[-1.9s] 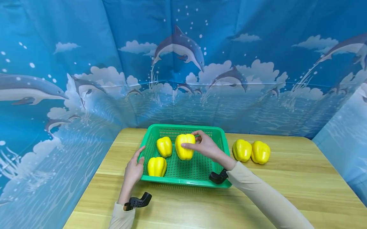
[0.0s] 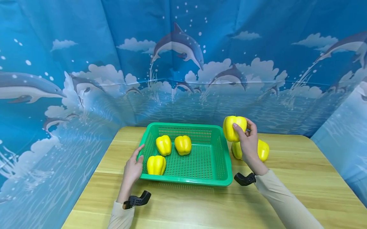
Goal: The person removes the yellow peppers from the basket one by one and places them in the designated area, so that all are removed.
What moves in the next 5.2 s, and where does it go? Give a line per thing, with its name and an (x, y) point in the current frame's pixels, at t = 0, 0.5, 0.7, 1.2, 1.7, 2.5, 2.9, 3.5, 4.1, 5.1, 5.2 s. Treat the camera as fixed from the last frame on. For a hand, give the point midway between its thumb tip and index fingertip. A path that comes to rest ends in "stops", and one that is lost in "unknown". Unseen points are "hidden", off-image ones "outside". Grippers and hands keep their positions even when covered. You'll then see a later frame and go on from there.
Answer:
yellow bell pepper: (235, 128) (254, 129) (261, 130) (275, 135) (286, 140) (282, 150) (280, 152) stops
right hand: (245, 121) (266, 122) (273, 124) (287, 130) (298, 137) (295, 146) (292, 148) (291, 149) (292, 151) (294, 147) (291, 144)

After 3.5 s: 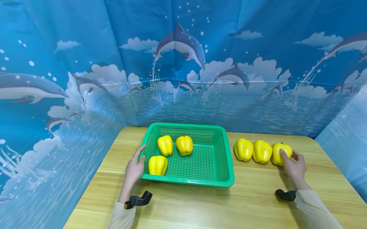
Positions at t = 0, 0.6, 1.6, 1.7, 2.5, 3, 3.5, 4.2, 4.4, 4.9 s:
right hand: (295, 150) (296, 152) (298, 148) (295, 145) (256, 138) (229, 137) (208, 135) (191, 139) (189, 139) (188, 141)

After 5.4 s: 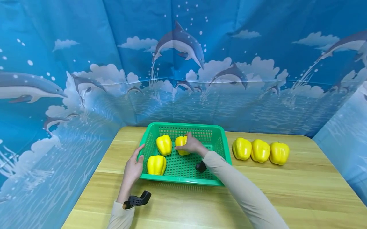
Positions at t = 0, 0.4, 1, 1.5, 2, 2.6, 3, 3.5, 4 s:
yellow bell pepper: (183, 146) (183, 146) (184, 143) (185, 138) (190, 133) (202, 132) (222, 136) (246, 144) (258, 155)
right hand: (186, 141) (186, 142) (189, 138) (191, 134) (195, 129) (206, 127) (227, 130) (252, 138) (265, 149)

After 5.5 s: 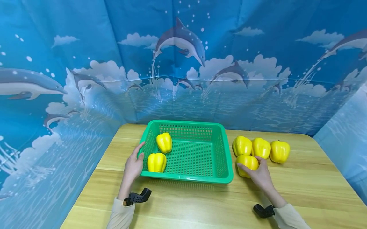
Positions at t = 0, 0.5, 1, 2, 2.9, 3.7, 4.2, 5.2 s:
right hand: (254, 160) (254, 160) (260, 154) (215, 143) (178, 142) (166, 152) (165, 159) (164, 161)

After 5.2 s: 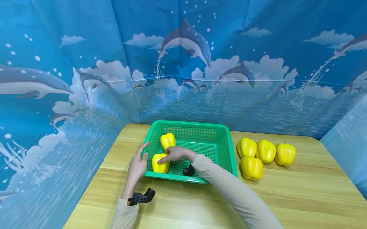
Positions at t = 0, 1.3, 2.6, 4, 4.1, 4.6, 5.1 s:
yellow bell pepper: (161, 163) (164, 155) (185, 140) (257, 146) (263, 148) (273, 159) (276, 166)
right hand: (168, 161) (171, 148) (191, 133) (266, 137) (271, 139) (282, 150) (291, 160)

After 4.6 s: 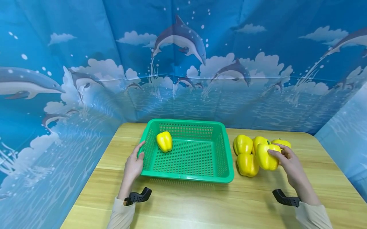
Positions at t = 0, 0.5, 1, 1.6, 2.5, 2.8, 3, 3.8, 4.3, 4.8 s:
yellow bell pepper: (268, 157) (272, 163) (271, 169) (269, 170) stops
right hand: (277, 148) (286, 157) (285, 162) (284, 163) (283, 163) (283, 153) (269, 144) (210, 129) (189, 131) (177, 133)

